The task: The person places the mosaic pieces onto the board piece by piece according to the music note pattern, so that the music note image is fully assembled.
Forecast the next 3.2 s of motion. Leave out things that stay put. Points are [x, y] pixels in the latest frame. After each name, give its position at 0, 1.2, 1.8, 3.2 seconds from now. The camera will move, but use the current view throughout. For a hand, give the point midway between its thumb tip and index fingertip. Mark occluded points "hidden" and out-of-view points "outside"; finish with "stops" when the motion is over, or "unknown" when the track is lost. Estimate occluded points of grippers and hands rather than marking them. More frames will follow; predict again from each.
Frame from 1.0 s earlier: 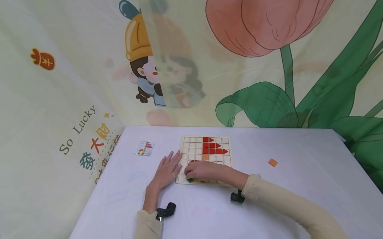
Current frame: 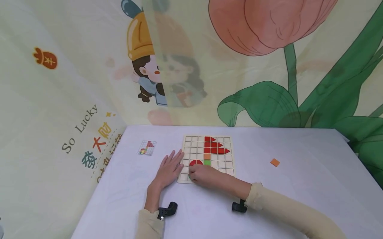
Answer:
orange square tile: [275, 163] [275, 162] [247, 159] [192, 170]
right hand: [191, 183] [276, 166] [246, 164] [193, 173]

